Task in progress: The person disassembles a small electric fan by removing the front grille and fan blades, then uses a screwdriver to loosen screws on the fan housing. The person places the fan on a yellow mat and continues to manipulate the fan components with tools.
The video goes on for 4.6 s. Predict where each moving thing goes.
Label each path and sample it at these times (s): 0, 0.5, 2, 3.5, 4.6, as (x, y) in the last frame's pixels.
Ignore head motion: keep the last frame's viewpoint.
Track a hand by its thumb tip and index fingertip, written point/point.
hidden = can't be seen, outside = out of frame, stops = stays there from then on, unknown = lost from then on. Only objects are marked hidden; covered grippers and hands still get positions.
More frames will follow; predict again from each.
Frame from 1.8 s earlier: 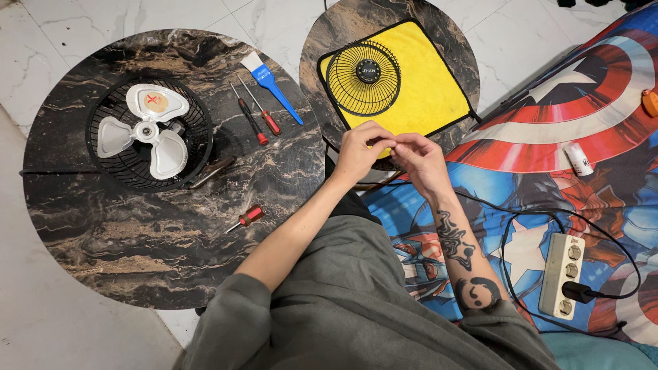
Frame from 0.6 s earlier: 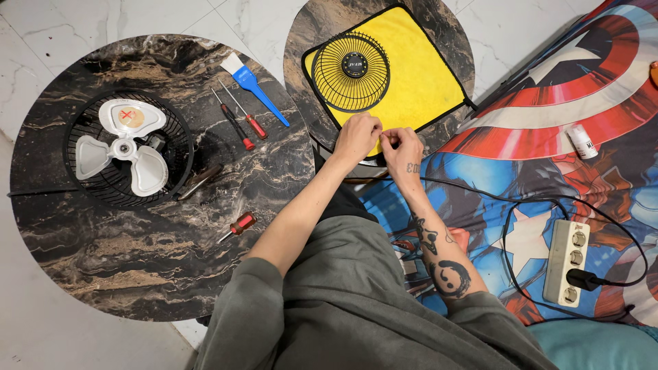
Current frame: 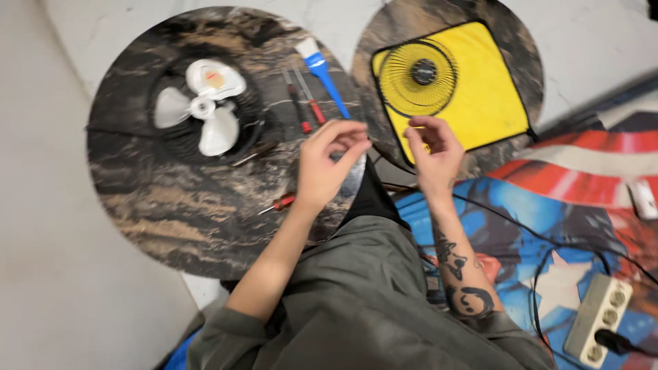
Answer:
small black fan with silver blades: (204, 108) (204, 108) (204, 108) (207, 130) (199, 126)
left hand: (367, 145)/(364, 129) (181, 175)/(130, 166) (148, 164)/(152, 151) (153, 128)/(153, 112) (217, 181)/(163, 173)
right hand: (410, 133)/(416, 122) (261, 135)/(271, 100) (256, 203)/(252, 175) (263, 154)/(267, 138) (269, 202)/(269, 186)

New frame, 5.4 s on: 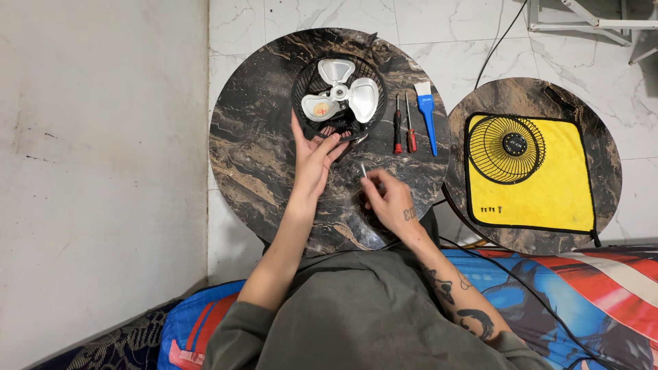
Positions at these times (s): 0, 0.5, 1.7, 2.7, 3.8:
stubby red screwdriver: (368, 179) (369, 156) stops
right hand: (365, 181)/(366, 179) (365, 163)/(367, 152) (367, 156)/(360, 153) (376, 152)/(364, 158) (376, 150)/(362, 157)

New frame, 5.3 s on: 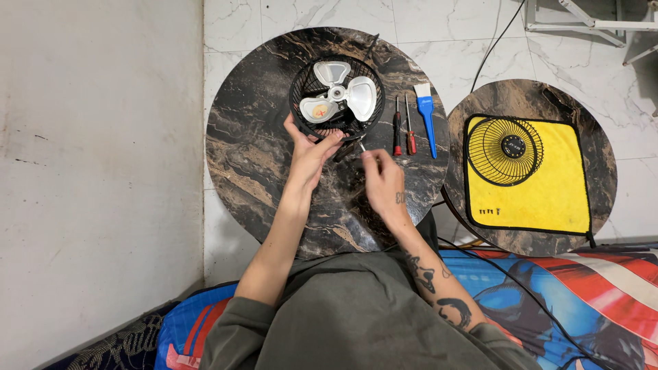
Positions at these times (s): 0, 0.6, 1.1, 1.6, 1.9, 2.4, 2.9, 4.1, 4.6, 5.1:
stubby red screwdriver: (364, 151) (370, 159) (365, 153) (370, 164) (369, 165) (370, 165) (372, 166) (365, 153) (364, 151) (374, 165)
right hand: (370, 154)/(364, 159) (358, 158)/(370, 153) (370, 154)/(361, 164) (377, 153)/(357, 160) (374, 154)/(356, 160) (373, 155)/(357, 158) (376, 155)/(356, 156) (361, 157)/(353, 152) (364, 154)/(353, 151) (375, 151)/(363, 158)

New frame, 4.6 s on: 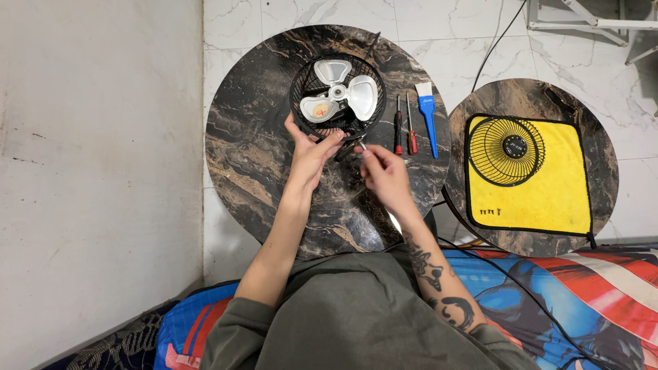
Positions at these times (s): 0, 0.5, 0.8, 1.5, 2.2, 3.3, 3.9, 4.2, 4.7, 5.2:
stubby red screwdriver: (365, 151) (374, 165) (372, 166) (372, 167) (373, 166) (373, 164) (370, 160) (366, 165) stops
right hand: (365, 154)/(354, 151) (376, 151)/(364, 158) (376, 153)/(362, 160) (373, 153)/(360, 159) (379, 150)/(357, 163) (378, 149)/(355, 157) (362, 154)/(362, 152) (374, 147)/(351, 161) (374, 162)/(358, 169) (372, 156)/(358, 167)

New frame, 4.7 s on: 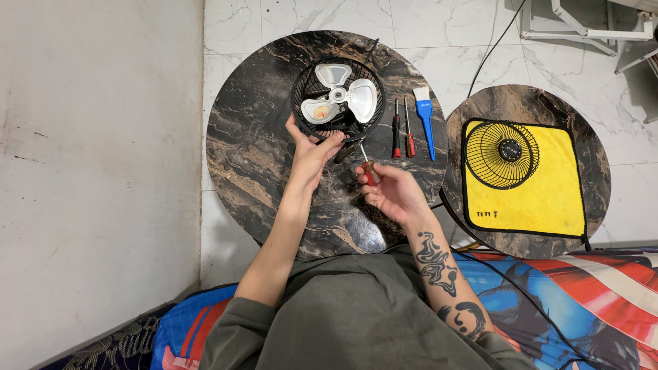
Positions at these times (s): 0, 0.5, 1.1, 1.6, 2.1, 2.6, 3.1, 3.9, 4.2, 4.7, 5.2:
right hand: (376, 166)/(360, 172) (375, 160)/(361, 171) (372, 162)/(378, 167) (379, 156)/(382, 167) (378, 160)/(356, 165) (377, 156)/(359, 162) (360, 164)/(364, 164) (363, 162)/(369, 163) (382, 153)/(363, 170) (364, 162)/(367, 162) (368, 163)/(363, 160)

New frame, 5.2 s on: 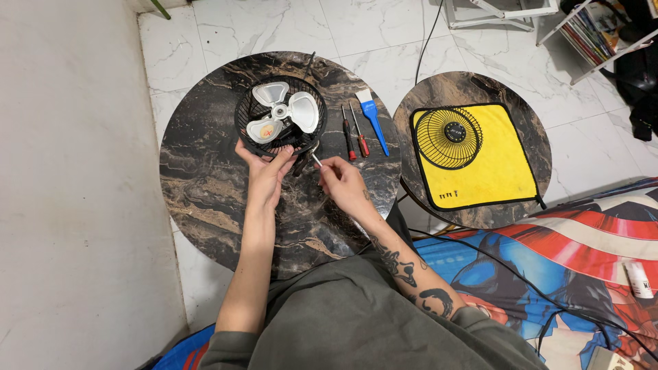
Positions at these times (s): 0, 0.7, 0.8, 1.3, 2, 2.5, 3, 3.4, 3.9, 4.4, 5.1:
right hand: (322, 170)/(317, 168) (321, 174)/(314, 171) (319, 177)/(323, 169) (330, 160)/(318, 169) (322, 186)/(332, 175) (319, 164)/(324, 162) (312, 152)/(317, 155) stops

